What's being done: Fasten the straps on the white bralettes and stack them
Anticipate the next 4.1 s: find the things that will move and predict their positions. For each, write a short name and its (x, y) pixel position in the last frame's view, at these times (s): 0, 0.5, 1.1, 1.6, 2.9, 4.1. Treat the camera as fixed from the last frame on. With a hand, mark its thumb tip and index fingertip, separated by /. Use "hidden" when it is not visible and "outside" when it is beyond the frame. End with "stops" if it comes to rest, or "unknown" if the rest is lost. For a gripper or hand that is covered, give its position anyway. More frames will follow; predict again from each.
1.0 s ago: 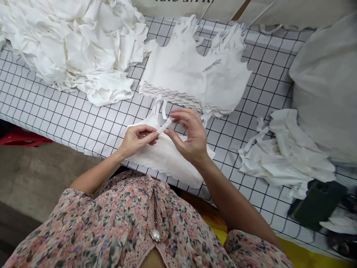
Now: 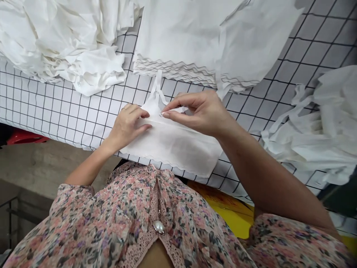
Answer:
left hand: (152, 124)/(148, 119) (152, 128)/(151, 127) (153, 130)/(152, 130) (152, 130)/(152, 130) (151, 130)/(149, 131) (150, 142)/(155, 121)
right hand: (160, 114)/(162, 118) (158, 122)/(156, 127) (154, 127)/(156, 132) (149, 128)/(158, 132) (151, 124)/(151, 128) (155, 73)/(157, 79)

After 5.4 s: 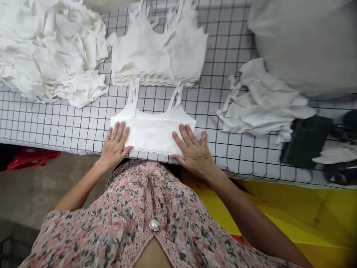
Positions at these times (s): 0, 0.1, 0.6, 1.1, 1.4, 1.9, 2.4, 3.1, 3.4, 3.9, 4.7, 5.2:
left hand: (131, 146)/(128, 127) (127, 144)/(126, 127) (165, 106)/(171, 101) (158, 83)/(160, 81) (173, 63)/(174, 79) (184, 92)/(181, 102) (184, 100)/(178, 108) (165, 124)/(164, 120) (173, 120)/(166, 123) (168, 126)/(164, 127) (167, 128)/(165, 129) (165, 129)/(164, 130)
right hand: (171, 153)/(170, 132) (178, 145)/(176, 128) (172, 47)/(170, 56) (169, 28)/(163, 34) (179, 74)/(168, 72) (189, 104)/(178, 95) (173, 101)/(172, 102) (172, 116)/(172, 118) (167, 116)/(168, 120) (168, 120)/(171, 124) (167, 123)/(168, 128) (167, 122)/(167, 127)

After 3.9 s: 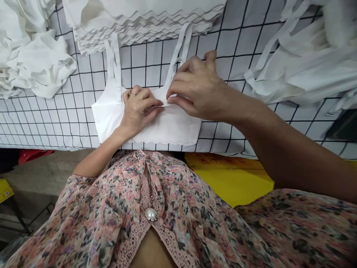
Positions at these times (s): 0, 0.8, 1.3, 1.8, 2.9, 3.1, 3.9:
left hand: (163, 106)/(159, 107) (162, 111)/(160, 110) (160, 112)/(159, 112) (159, 112)/(156, 114) (157, 110)/(152, 111) (158, 110)/(153, 110) (210, 29)/(180, 52)
right hand: (162, 99)/(167, 102) (161, 104)/(164, 108) (161, 103)/(163, 108) (157, 103)/(153, 107) (188, 10)/(170, 23) (193, 6)/(169, 19) (209, 33)/(195, 17)

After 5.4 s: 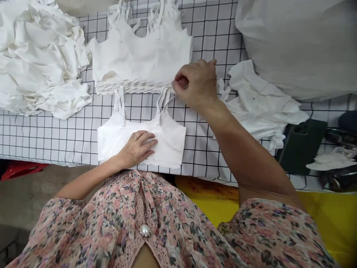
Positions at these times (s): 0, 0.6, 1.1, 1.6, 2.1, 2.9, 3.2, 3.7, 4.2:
left hand: (155, 150)/(157, 142) (152, 157)/(157, 151) (151, 158)/(157, 154) (151, 149)/(155, 145) (158, 106)/(157, 106) (162, 104)/(162, 95) (163, 101)/(163, 93) (157, 101)/(157, 99) (169, 104)/(163, 103)
right hand: (168, 84)/(171, 86) (180, 91)/(174, 88) (185, 92)/(176, 90) (184, 96)/(178, 95) (182, 101)/(178, 97) (180, 93)/(169, 91) (179, 100)/(171, 95) (178, 94)/(174, 93) (168, 107)/(169, 108)

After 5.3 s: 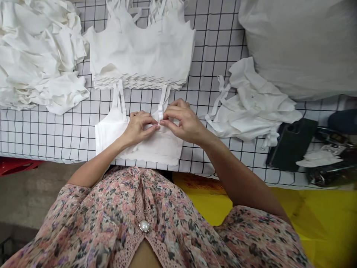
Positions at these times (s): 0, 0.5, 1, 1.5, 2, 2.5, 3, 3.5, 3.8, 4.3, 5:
left hand: (160, 127)/(156, 129) (158, 134)/(156, 129) (157, 132)/(156, 126) (156, 133)/(155, 127) (167, 104)/(160, 106) (159, 103)/(158, 103) (172, 64)/(177, 86) (180, 90)/(168, 101) (171, 94)/(166, 103) (155, 130)/(156, 132) (111, 131)/(106, 127)
right hand: (160, 121)/(165, 125) (202, 80)/(208, 89) (211, 10)/(210, 17) (167, 94)/(163, 100) (173, 83)/(168, 88) (226, 2)/(211, 3) (187, 78)/(161, 75) (183, 83)/(168, 80) (168, 89)/(171, 95) (176, 112)/(177, 112) (166, 132)/(170, 134)

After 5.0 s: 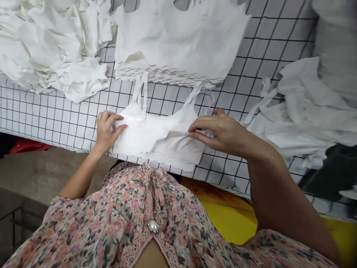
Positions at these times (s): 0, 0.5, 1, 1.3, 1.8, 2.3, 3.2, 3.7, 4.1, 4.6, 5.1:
left hand: (125, 125)/(121, 120) (163, 124)/(166, 119) (175, 127)/(172, 123) (175, 126)/(174, 124) (177, 126)/(174, 128) (178, 127)/(174, 128) (176, 127)/(176, 129) (176, 125)/(175, 127) (180, 127)/(176, 128) (175, 125)/(174, 118) (126, 148)/(127, 130)
right hand: (187, 133)/(190, 136) (191, 122)/(191, 125) (187, 121)/(187, 125) (188, 123)/(187, 128) (183, 123)/(183, 127) (183, 123)/(182, 128) (187, 124)/(186, 133) (176, 115)/(187, 116) (176, 106)/(189, 110) (185, 93)/(185, 100) (186, 155)/(196, 136)

